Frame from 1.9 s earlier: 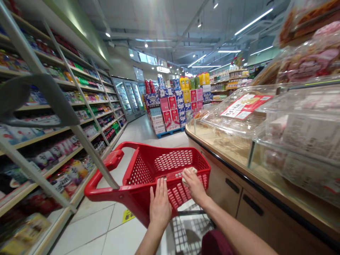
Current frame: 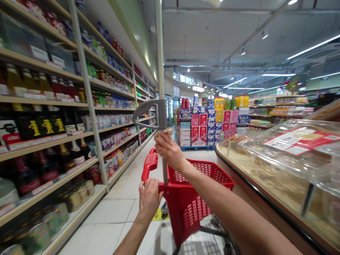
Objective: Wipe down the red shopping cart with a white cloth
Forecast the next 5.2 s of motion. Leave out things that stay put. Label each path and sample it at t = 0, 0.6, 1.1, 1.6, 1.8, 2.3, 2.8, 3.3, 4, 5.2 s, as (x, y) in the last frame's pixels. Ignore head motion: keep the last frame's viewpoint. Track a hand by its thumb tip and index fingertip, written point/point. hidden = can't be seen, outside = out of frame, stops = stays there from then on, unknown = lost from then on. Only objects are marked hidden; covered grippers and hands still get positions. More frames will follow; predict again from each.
red shopping cart: (186, 188) (188, 181) (183, 173) (180, 173) (177, 177) (175, 182) (174, 181) (177, 181) (183, 181) (181, 179)
white cloth: (163, 138) (187, 191) (200, 190) (196, 175) (175, 167) (168, 172) (169, 170) (175, 177) (184, 173) (175, 174)
left hand: (160, 190)/(160, 181) (169, 185)/(171, 180) (193, 190)/(200, 180) (187, 178)/(192, 173) (172, 173)/(176, 169) (168, 176)/(169, 172) (169, 171)/(172, 170) (186, 176)/(187, 175) (185, 174)/(187, 174) (181, 171)/(184, 171)
right hand: (160, 152)/(153, 149) (191, 191)/(184, 181) (210, 178)/(210, 163) (203, 173)/(198, 173) (200, 176)/(195, 177) (196, 179)/(195, 173) (197, 181)/(194, 175) (205, 178)/(201, 170) (211, 178)/(207, 170) (206, 178)/(205, 168)

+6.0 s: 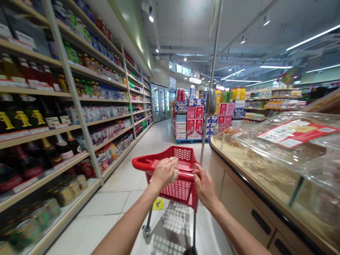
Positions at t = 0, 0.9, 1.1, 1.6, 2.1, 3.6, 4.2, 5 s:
red shopping cart: (173, 174) (171, 172) (172, 172) (174, 173) (186, 180) (173, 186) (177, 187) (181, 190)
white cloth: (175, 170) (183, 176) (163, 168) (164, 168) (171, 183) (227, 191) (182, 193) (176, 199)
left hand: (174, 167)/(177, 165) (176, 169)/(179, 167) (168, 164)/(171, 163) (161, 163)/(164, 162) (172, 175)/(173, 178) (219, 186)/(219, 188) (185, 184)/(187, 189) (181, 193)/(182, 192)
right hand: (197, 175)/(196, 164) (197, 174)/(196, 164) (197, 175)/(196, 164) (193, 174)/(190, 164) (215, 170)/(210, 167) (233, 180)/(226, 172) (221, 185)/(217, 180) (211, 190)/(206, 183)

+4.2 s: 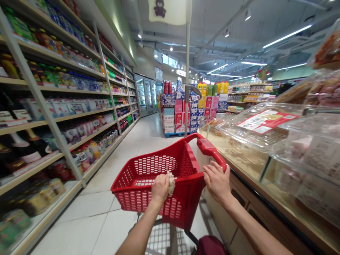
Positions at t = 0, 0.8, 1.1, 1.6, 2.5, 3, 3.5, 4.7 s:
red shopping cart: (165, 178) (169, 181) (172, 177) (172, 178) (172, 177) (171, 175) (173, 179) (188, 180)
white cloth: (171, 183) (165, 190) (164, 190) (168, 190) (160, 188) (178, 181) (185, 180) (200, 200)
left hand: (173, 175)/(175, 180) (169, 184)/(170, 183) (161, 187)/(161, 187) (165, 185)/(165, 186) (150, 182)/(154, 178) (153, 191)/(155, 191) (158, 190)/(159, 191) (197, 205)/(194, 192)
right hand: (207, 172)/(203, 168) (198, 178)/(193, 172) (186, 185)/(181, 179) (185, 187)/(181, 178) (166, 183)/(163, 177) (167, 189)/(166, 187) (190, 176)/(187, 173) (206, 190)/(201, 183)

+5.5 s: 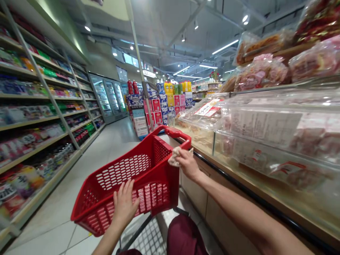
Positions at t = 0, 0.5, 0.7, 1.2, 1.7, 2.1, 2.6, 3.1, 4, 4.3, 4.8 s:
red shopping cart: (135, 181) (135, 180) (135, 180) (135, 180) (135, 170) (131, 173) (133, 177) (131, 183) (130, 184) (134, 182) (136, 182)
white cloth: (176, 157) (166, 180) (161, 192) (163, 179) (173, 135) (170, 151) (176, 149) (169, 171) (150, 177) (131, 199) (91, 220)
right hand: (181, 159)/(175, 158) (168, 174)/(164, 171) (166, 197)/(158, 186) (171, 178)/(166, 167) (175, 141)/(170, 138) (173, 160)/(168, 155) (177, 157)/(173, 151) (172, 171)/(168, 169) (152, 186)/(149, 184) (130, 205)/(127, 203) (93, 236)/(91, 233)

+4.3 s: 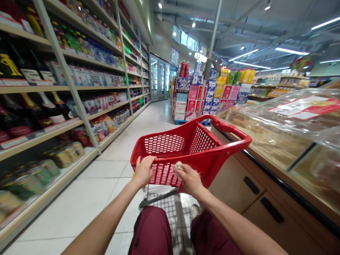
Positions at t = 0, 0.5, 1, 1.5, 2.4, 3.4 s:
white cloth: (178, 168) (147, 167) (172, 178) (183, 159) (195, 162) (232, 143)
left hand: (147, 170)/(155, 159) (134, 173)/(145, 164) (151, 172)/(160, 159) (160, 171)/(167, 158) (165, 171)/(171, 158) (180, 167)/(186, 153)
right hand: (177, 172)/(174, 169) (148, 179)/(146, 176) (168, 177)/(167, 177) (182, 171)/(179, 166) (196, 166)/(192, 160) (228, 156)/(226, 148)

